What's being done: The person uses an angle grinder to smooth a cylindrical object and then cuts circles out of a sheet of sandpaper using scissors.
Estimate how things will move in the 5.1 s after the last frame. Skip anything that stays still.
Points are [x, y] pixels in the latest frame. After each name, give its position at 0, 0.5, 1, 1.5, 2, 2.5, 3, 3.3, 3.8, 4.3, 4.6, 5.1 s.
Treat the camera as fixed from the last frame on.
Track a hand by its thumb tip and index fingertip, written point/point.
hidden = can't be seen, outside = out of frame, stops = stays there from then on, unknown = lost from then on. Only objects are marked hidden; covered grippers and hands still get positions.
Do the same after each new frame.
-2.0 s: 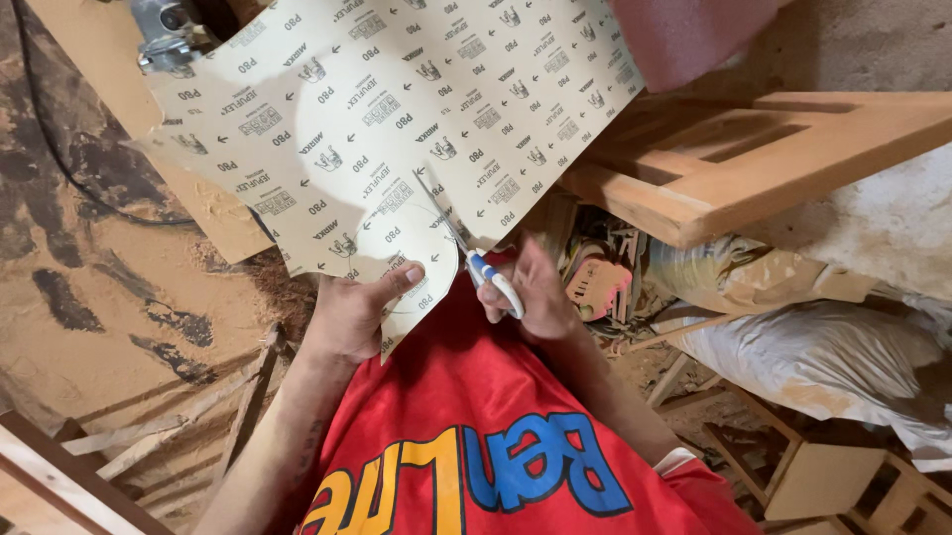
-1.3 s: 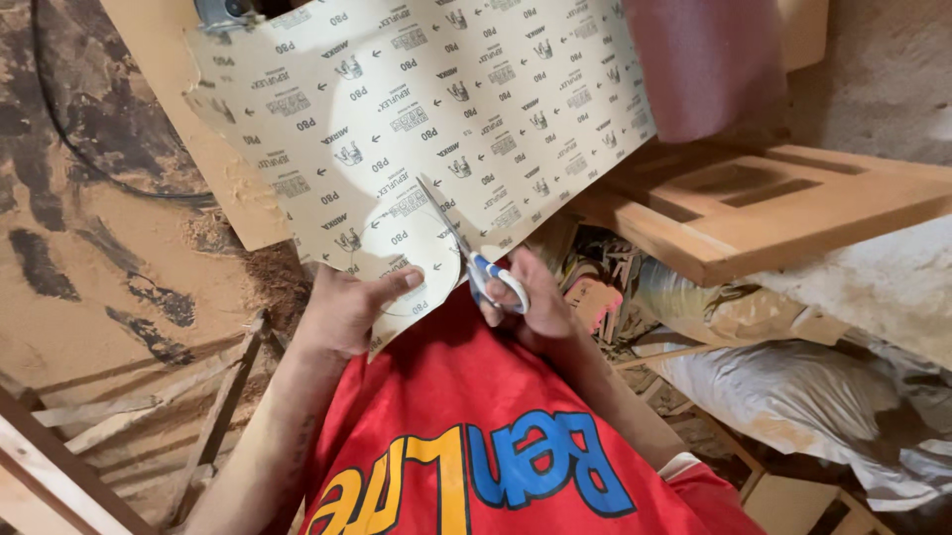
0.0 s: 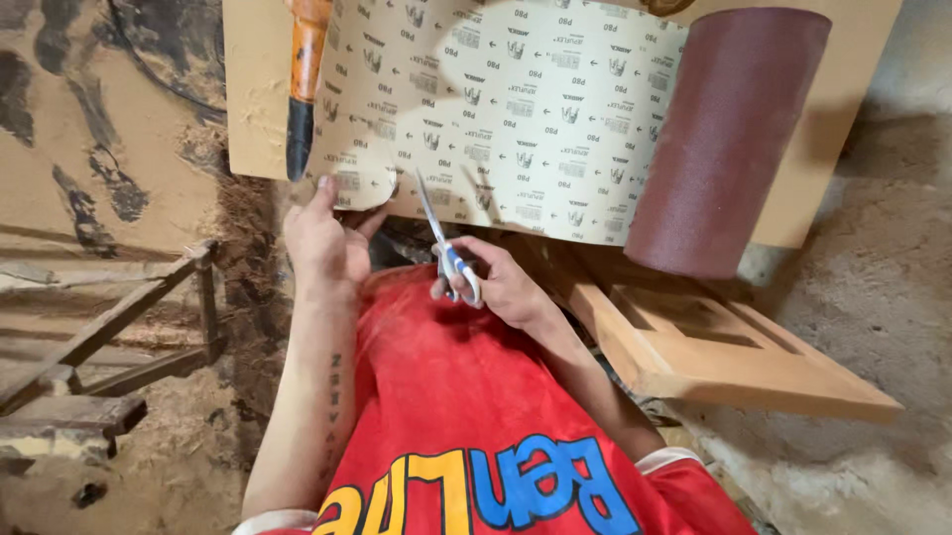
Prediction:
blue and white scissors: [446, 250] [463, 245] [453, 239] [455, 237] [447, 229] [448, 224] [448, 219] [448, 221] [454, 246] [458, 220] [460, 212] [466, 223]
maroon sandpaper roll: [580, 126] [588, 114] [594, 113] [588, 122] [585, 115] [578, 113] [581, 110] [562, 118] [543, 132] [528, 108] [556, 106] [525, 105]
round sandpaper disc: [357, 178] [370, 172] [396, 220] [395, 224] [394, 228] [392, 234] [396, 239] [397, 240] [405, 265] [395, 250] [414, 238] [406, 257]
left hand: [323, 178]/[332, 165] [338, 167]/[359, 155] [375, 219]/[390, 202] [382, 226]/[389, 209] [381, 231]/[389, 214] [381, 233]/[389, 219] [385, 238]/[392, 224] [375, 250]/[379, 234] [361, 210]/[360, 214] [348, 204]/[359, 190] [399, 217]/[399, 205] [380, 242]/[390, 224]
right hand: [449, 273]/[439, 252] [487, 267]/[452, 259] [470, 266]/[453, 248] [471, 262]/[458, 249] [465, 251]/[454, 240] [466, 240]/[455, 233] [470, 225]/[464, 228] [462, 232]/[455, 229] [462, 266]/[457, 252] [482, 237]/[470, 222] [471, 217]/[462, 212] [478, 239]/[475, 224]

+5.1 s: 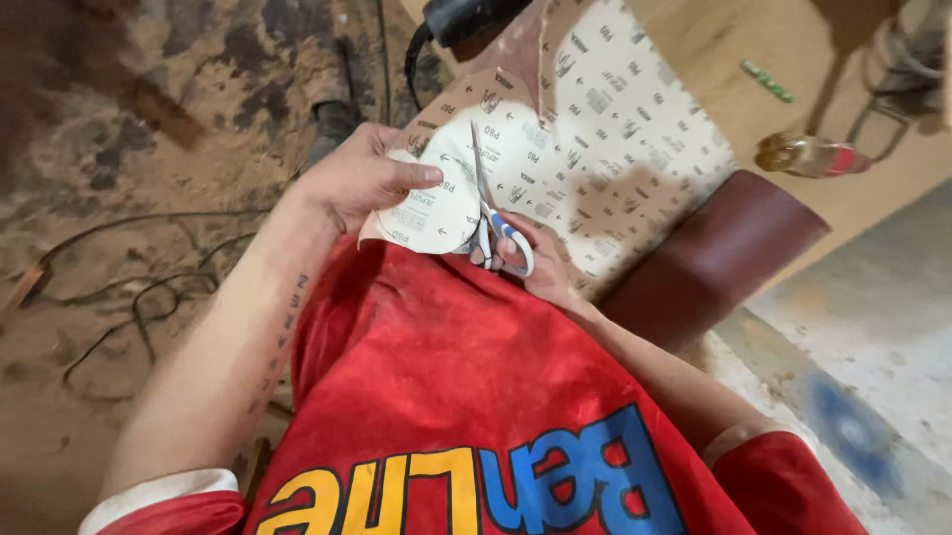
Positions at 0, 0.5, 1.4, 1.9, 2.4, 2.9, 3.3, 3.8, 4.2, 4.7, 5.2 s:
blue and white scissors: [491, 215] [479, 216] [484, 214] [489, 202] [500, 198] [503, 194] [504, 193] [505, 188] [510, 202] [517, 202] [519, 199]
maroon sandpaper roll: [640, 193] [650, 208] [650, 191] [652, 180] [649, 179] [657, 170] [658, 166] [658, 164] [662, 162] [660, 162] [657, 149]
round sandpaper disc: [431, 205] [425, 207] [425, 222] [432, 223] [441, 226] [451, 228] [451, 229] [453, 229] [457, 241] [467, 247] [473, 245]
left hand: [439, 178]/[451, 165] [433, 175]/[401, 136] [441, 191]/[434, 164] [448, 195]/[443, 175] [451, 194]/[426, 160] [466, 199]/[471, 163] [465, 201]/[474, 163] [462, 205]/[462, 181] [472, 244]/[473, 201] [477, 255]/[448, 243] [480, 254]/[437, 254]
right hand: [499, 243]/[489, 219] [486, 240]/[467, 216] [501, 243]/[482, 217] [508, 230]/[488, 209] [521, 237]/[499, 207] [531, 231]/[501, 196] [534, 232]/[504, 197] [533, 224]/[506, 191] [549, 241]/[507, 197] [559, 242]/[514, 195] [560, 237]/[520, 192]

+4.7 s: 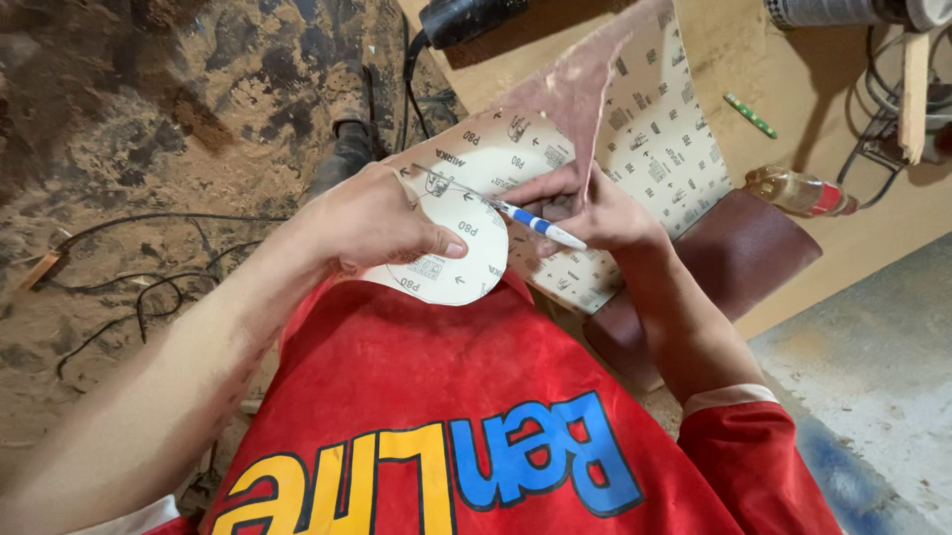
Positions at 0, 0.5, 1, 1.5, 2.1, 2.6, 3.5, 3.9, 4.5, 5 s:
blue and white scissors: [504, 210] [507, 206] [510, 175] [530, 170] [544, 151] [558, 151] [560, 143] [570, 142] [583, 188] [600, 185]
maroon sandpaper roll: [654, 186] [651, 174] [645, 171] [622, 136] [631, 106] [646, 107] [660, 102] [668, 98] [702, 148] [688, 171]
round sandpaper disc: [451, 250] [456, 249] [436, 204] [436, 190] [445, 177] [453, 187] [452, 193] [454, 194] [467, 212] [456, 227]
left hand: [456, 256]/[431, 242] [461, 256]/[419, 252] [375, 237]/[402, 174] [393, 136]/[393, 125] [400, 114]/[403, 97] [421, 127]/[418, 114] [411, 121]/[417, 108] [417, 128]/[425, 111] [459, 161]/[450, 136] [468, 180]/[463, 160]
right hand: [542, 253]/[503, 203] [543, 248]/[509, 200] [527, 227]/[509, 171] [555, 231]/[528, 159] [560, 217]/[541, 132] [581, 225]/[564, 137] [576, 218]/[565, 129] [593, 219]/[576, 130] [594, 268]/[578, 154] [621, 266]/[619, 201]

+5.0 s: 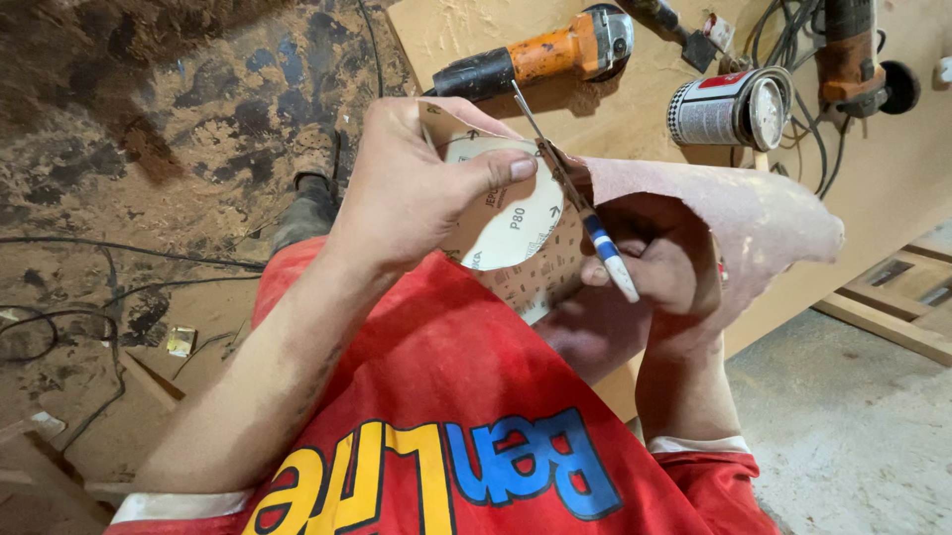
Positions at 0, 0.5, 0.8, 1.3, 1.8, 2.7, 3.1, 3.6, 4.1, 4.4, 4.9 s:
blue and white scissors: [585, 214] [551, 212] [570, 212] [550, 227] [570, 214] [614, 167] [559, 226] [560, 217] [567, 222] [567, 222] [569, 230]
maroon sandpaper roll: [654, 208] [694, 248] [698, 235] [701, 257] [706, 239] [673, 212] stops
round sandpaper disc: [503, 202] [491, 222] [484, 211] [480, 228] [508, 205] [520, 157] [484, 128] [519, 159] [520, 171] [521, 170] [517, 185]
left hand: [524, 164]/[520, 150] [520, 161]/[520, 151] [512, 167]/[509, 147] [517, 183]/[511, 173] [543, 184]/[539, 164] [537, 160]/[550, 136] [516, 127]/[492, 112] [534, 159]/[513, 130] [535, 171]/[522, 145] [534, 175]/[519, 150] [529, 191]/[520, 158]
right hand: [595, 280]/[596, 230] [554, 277]/[562, 221] [562, 285]/[571, 215] [546, 293]/[561, 253] [551, 273]/[568, 221] [558, 186]/[601, 142] [527, 259]/[554, 205] [537, 272]/[562, 204] [552, 277]/[547, 210] [545, 276]/[552, 210] [557, 285]/[549, 224]

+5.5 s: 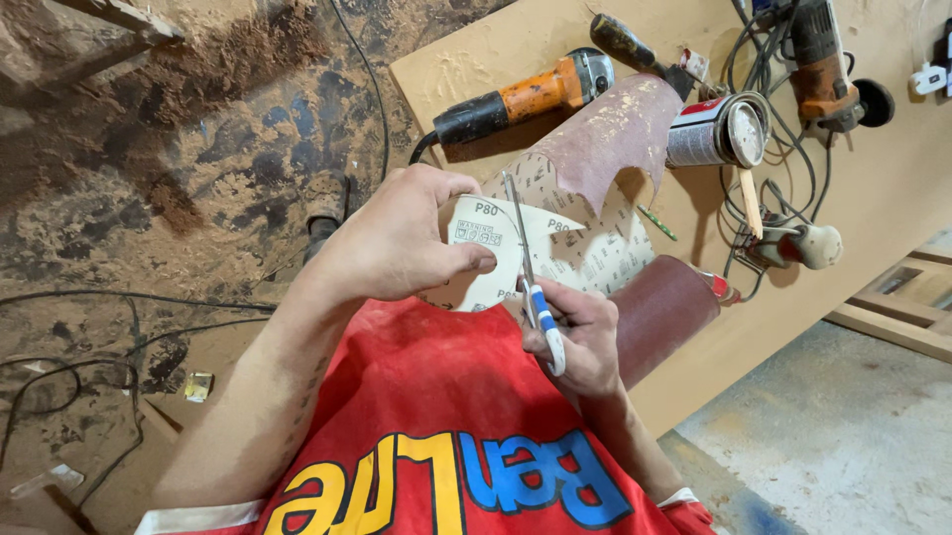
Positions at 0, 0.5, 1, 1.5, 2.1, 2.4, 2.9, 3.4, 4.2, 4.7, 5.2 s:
blue and white scissors: [531, 285] [530, 294] [536, 286] [535, 288] [530, 295] [528, 297] [522, 306] [634, 310] [700, 415] outside [757, 481]
maroon sandpaper roll: [622, 253] [622, 253] [622, 253] [622, 253] [622, 253] [622, 253] [622, 253] [622, 253] [617, 319] [707, 453] [764, 374]
round sandpaper disc: [476, 254] [471, 263] [473, 235] [471, 246] [468, 255] [464, 262] [456, 273] [511, 248] [662, 418] [742, 510] [616, 376]
left hand: [486, 262]/[485, 233] [481, 275]/[496, 238] [467, 194]/[472, 200] [499, 241]/[493, 225] [489, 255]/[488, 241] [489, 268]/[493, 249] [475, 279]/[474, 261] [485, 240]/[486, 230] [559, 284]/[583, 269] [704, 461]/[702, 455] [604, 344]/[596, 343]
right hand: [524, 336]/[519, 283] [527, 350]/[520, 284] [523, 338]/[524, 276] [525, 342]/[525, 280] [516, 344]/[528, 312] [521, 353]/[538, 294] [509, 346]/[554, 306] [595, 308]/[623, 308] [647, 385]/[683, 392] [726, 502]/[767, 524] [696, 453]/[723, 471]

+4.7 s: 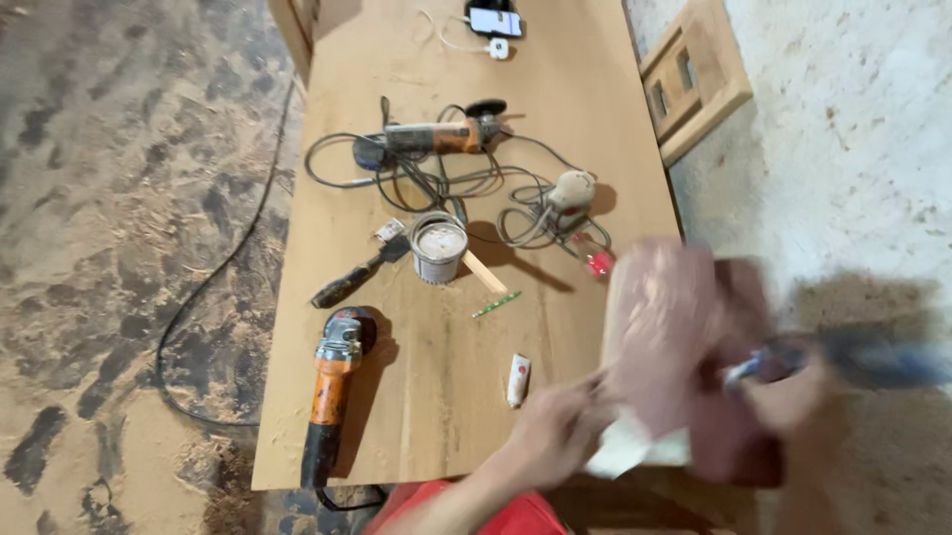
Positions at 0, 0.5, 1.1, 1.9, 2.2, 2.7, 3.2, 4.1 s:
blue and white scissors: [759, 367] [684, 360] [599, 408] [543, 381] stops
maroon sandpaper roll: [687, 357] [656, 251] stops
round sandpaper disc: [619, 446] [538, 426] [409, 416] [352, 397] stops
orange and black angle grinder: [332, 392] [332, 392] [332, 392] [302, 364] [341, 348] [342, 388] [330, 372] [240, 388]
small white tube: [518, 379] [518, 379] [518, 379] [497, 365] [476, 342] [463, 364] stops
small plastic bottle with red label: [598, 262] [598, 262] [598, 262] [598, 262] [598, 262] [572, 278] [558, 263] [314, 437]
left hand: [597, 428]/[601, 420] [526, 406]/[528, 408] [392, 424]/[379, 420] [325, 415]/[307, 409] [330, 402]/[353, 394] [346, 439]/[315, 417] [337, 430]/[307, 408] [266, 467]/[267, 424]
right hand: [730, 376]/[777, 346] [666, 377]/[707, 354] [611, 435]/[618, 428] [494, 394]/[510, 381] [491, 366]/[506, 360] [548, 283]/[552, 259] [540, 276]/[566, 267] [348, 455]/[324, 405]

